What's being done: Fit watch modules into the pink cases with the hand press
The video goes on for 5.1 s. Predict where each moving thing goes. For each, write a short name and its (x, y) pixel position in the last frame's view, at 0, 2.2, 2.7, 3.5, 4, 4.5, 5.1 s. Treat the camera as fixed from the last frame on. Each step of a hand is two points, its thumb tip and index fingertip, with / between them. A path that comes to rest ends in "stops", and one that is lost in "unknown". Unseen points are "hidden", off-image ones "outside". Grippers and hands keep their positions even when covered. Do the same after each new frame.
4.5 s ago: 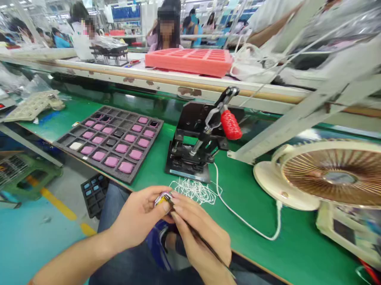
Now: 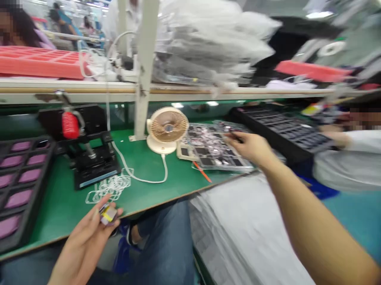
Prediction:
watch module with yellow battery: (108, 214) hidden hidden (147, 225) (107, 227) (105, 228) (103, 222)
pink watch back cover: hidden hidden (302, 206) (158, 215) (114, 224) (110, 226) (105, 218)
black tweezers: hidden hidden hidden (180, 243) (135, 238) (134, 240) (119, 250)

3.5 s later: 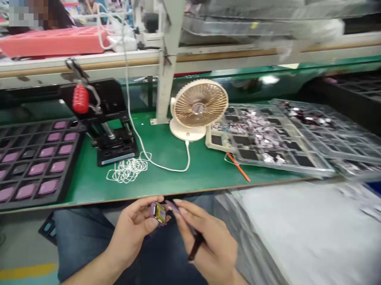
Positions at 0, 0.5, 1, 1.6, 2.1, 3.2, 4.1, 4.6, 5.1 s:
watch module with yellow battery: (159, 213) (120, 206) (118, 205) (117, 200) (119, 202) (92, 165) (117, 142) hidden hidden
pink watch back cover: (173, 207) (126, 204) (122, 205) (119, 196) (120, 200) (92, 164) (118, 141) hidden hidden
assembled pink watch case: hidden hidden hidden hidden hidden (88, 145) (122, 166) (36, 136) (40, 140)
black tweezers: (195, 244) (145, 223) (144, 225) (129, 229) (133, 219) (120, 146) (133, 178) (95, 137) outside
left hand: (157, 219)/(156, 198) (120, 216)/(119, 194) (119, 218)/(118, 193) (118, 201)/(120, 187) (116, 201)/(115, 190) (91, 165)/(97, 161) (119, 152)/(123, 144) (121, 151)/(124, 140) (126, 153)/(122, 140)
right hand: (182, 217)/(180, 217) (130, 213)/(126, 206) (129, 214)/(122, 207) (128, 209)/(120, 199) (120, 205)/(129, 215) (100, 121)/(102, 125) (122, 172)/(116, 160) (31, 141)/(39, 134) outside

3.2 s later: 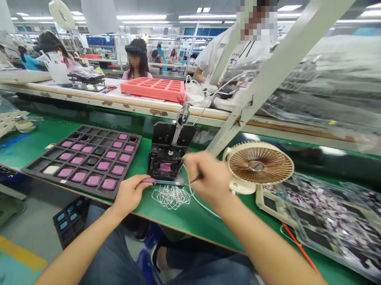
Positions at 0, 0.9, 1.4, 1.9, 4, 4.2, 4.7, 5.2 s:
watch module with yellow battery: (149, 180) (167, 166) hidden hidden hidden hidden hidden hidden
pink watch back cover: (149, 180) (168, 166) hidden hidden hidden hidden hidden hidden
assembled pink watch case: (166, 167) (178, 193) (107, 138) (107, 141) stops
watch module with yellow battery: (86, 137) (86, 137) (86, 137) (86, 137) (115, 169) (146, 206) (155, 214) (154, 214)
black tweezers: (195, 179) (191, 211) (192, 169) (193, 102) hidden (183, 226) (184, 238) (184, 244)
left hand: (149, 180)/(153, 179) (166, 176)/(172, 170) (169, 176)/(173, 167) (173, 180)/(171, 167) (115, 162)/(119, 159) (154, 204)/(154, 195) (167, 213)/(165, 204) (165, 214)/(164, 205)
right hand: (186, 155)/(180, 155) (179, 200)/(176, 186) (104, 141)/(109, 138) (167, 91)/(171, 99) unknown

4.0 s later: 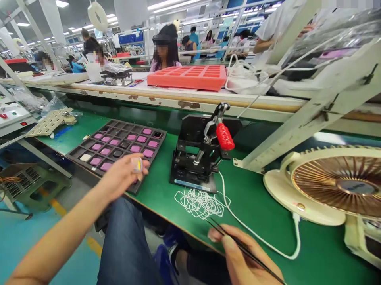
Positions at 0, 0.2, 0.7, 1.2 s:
watch module with yellow battery: (137, 165) (167, 211) (178, 221) (177, 221)
black tweezers: hidden (215, 248) (216, 264) (214, 271)
left hand: (137, 158)/(142, 155) (177, 211)/(177, 200) (193, 226)/(191, 213) (190, 226)/(189, 213)

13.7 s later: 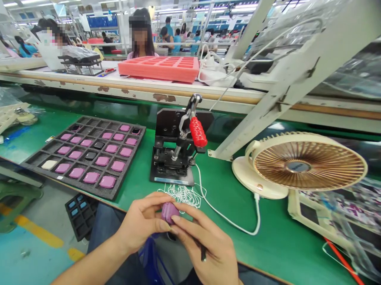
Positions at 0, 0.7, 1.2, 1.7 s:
watch module with yellow battery: (167, 212) (168, 204) (174, 220) hidden
pink watch back cover: (171, 212) (170, 203) (176, 218) hidden
left hand: (172, 230)/(169, 199) (171, 209)/(172, 193) (173, 219)/(175, 208) (178, 233)/(179, 204)
right hand: (176, 225)/(170, 220) (177, 218)/(173, 206) unknown

